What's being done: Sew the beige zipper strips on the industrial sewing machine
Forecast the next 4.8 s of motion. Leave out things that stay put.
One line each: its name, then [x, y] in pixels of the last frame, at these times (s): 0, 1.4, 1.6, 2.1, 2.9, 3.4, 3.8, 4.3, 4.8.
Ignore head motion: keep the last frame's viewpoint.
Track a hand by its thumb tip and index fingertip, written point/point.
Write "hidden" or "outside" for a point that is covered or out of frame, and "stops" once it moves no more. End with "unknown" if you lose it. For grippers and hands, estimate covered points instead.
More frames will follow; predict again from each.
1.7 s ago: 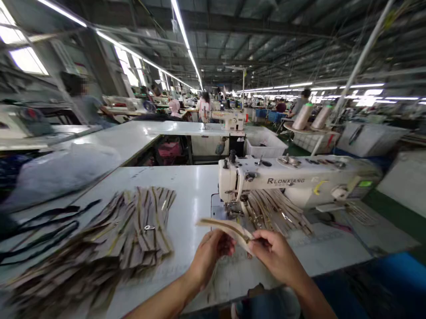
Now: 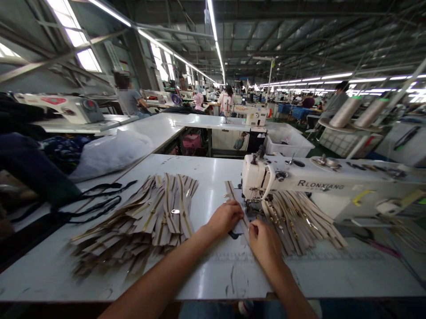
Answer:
beige zipper strip: [240, 214] [240, 209] [244, 209] [244, 209] [244, 209] [245, 211] stops
left hand: [242, 215]/[244, 218] [242, 208]/[244, 212] [245, 208]/[243, 213] [245, 204]/[244, 209] [244, 203]/[242, 209] [245, 208]/[245, 211] [244, 209]/[245, 205] [248, 225]/[253, 224] [249, 228]/[253, 227]
right hand: [254, 226]/[250, 227] [254, 226]/[247, 226] [254, 227]/[248, 225] [253, 222]/[248, 219] [253, 224]/[249, 219] [253, 225]/[249, 220] [254, 225]/[249, 219] [257, 231]/[255, 232] [256, 233]/[256, 236]

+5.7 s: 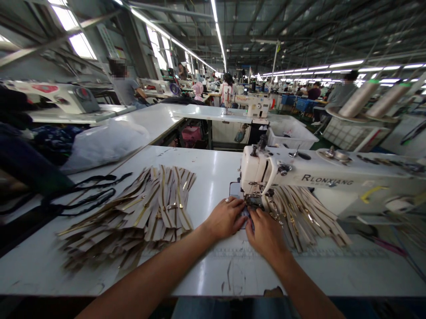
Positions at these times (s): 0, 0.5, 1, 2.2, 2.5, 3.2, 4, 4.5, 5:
beige zipper strip: [246, 206] [246, 203] [245, 202] [237, 219] [256, 228] [260, 262] [258, 258] stops
left hand: [246, 218]/[248, 207] [245, 218]/[247, 203] [244, 218]/[247, 203] [240, 230]/[247, 232] [268, 225]/[265, 220] [252, 217]/[244, 226] [246, 218]/[251, 216] [247, 216]/[252, 215] [246, 211]/[249, 214]
right hand: [250, 220]/[249, 208] [250, 223]/[246, 218] [250, 225]/[246, 222] [278, 215]/[269, 210] [281, 217]/[271, 212] [254, 216]/[251, 217] [255, 217]/[251, 214] [254, 218]/[251, 217] [252, 220]/[248, 214]

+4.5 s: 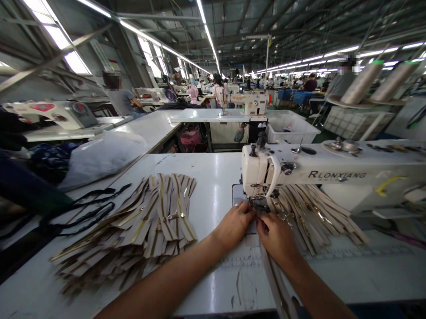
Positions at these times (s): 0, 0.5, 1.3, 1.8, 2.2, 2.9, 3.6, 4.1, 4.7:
beige zipper strip: [270, 264] [268, 263] [269, 267] [270, 269] [271, 273] [271, 274] [258, 245] [256, 233] [248, 231]
left hand: [253, 219]/[258, 217] [251, 214]/[255, 217] [251, 217]/[254, 215] [252, 215]/[258, 210] [252, 221]/[261, 219] [254, 222]/[258, 222] [251, 220]/[252, 218] [251, 218]/[252, 217] [243, 220]/[247, 219]
right hand: [261, 220]/[257, 220] [259, 223]/[254, 217] [257, 220]/[253, 212] [259, 221]/[255, 218] [268, 239]/[260, 228] [264, 238]/[257, 233] [257, 219]/[253, 213] [257, 219]/[253, 210] [252, 222]/[246, 214]

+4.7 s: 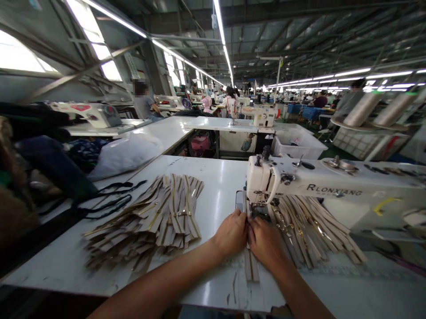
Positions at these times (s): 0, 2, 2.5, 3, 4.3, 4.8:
beige zipper strip: [248, 234] [153, 208] stops
beige zipper strip: hidden hidden hidden [283, 233] hidden [246, 314]
right hand: [253, 228]/[247, 219] [254, 230]/[243, 227] [260, 231]/[247, 225] [298, 227]/[293, 224] unknown

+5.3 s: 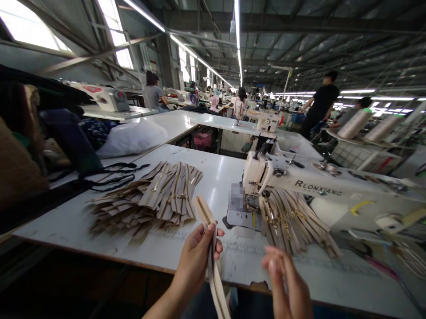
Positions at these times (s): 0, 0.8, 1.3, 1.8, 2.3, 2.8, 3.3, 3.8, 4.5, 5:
beige zipper strip: [213, 257] [229, 256] [229, 255] [228, 255] [228, 254] [239, 235] [233, 218] [242, 208] stops
bunch of beige zipper strips: [294, 223] [314, 237] [307, 239] [309, 238] [304, 229] [308, 236] stops
left hand: [220, 224]/[220, 232] [232, 223]/[233, 231] [233, 224]/[233, 230] [231, 224]/[233, 232] [229, 224]/[231, 228] [235, 217]/[239, 213] [232, 191]/[233, 196] [241, 209]/[242, 211] [243, 209]/[246, 212] [243, 210]/[247, 210]
right hand: [272, 259]/[262, 250] [282, 218]/[280, 210] [301, 229]/[334, 227] [288, 230]/[328, 233] [293, 225]/[323, 221] [247, 253]/[242, 263] [242, 235]/[237, 238] [251, 220]/[247, 220] [255, 225]/[249, 219] [256, 226]/[247, 223]

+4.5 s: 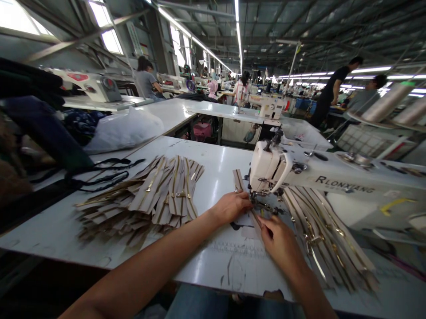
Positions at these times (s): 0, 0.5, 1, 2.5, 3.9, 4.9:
left hand: [251, 207]/[254, 210] [251, 208]/[256, 208] [248, 204]/[252, 207] [248, 196]/[249, 201] [253, 219]/[256, 216] [253, 220]/[256, 221]
right hand: [265, 225]/[257, 217] [267, 226]/[256, 222] [263, 224]/[254, 221] [257, 217]/[252, 210] [259, 225]/[256, 226] [261, 228]/[255, 230]

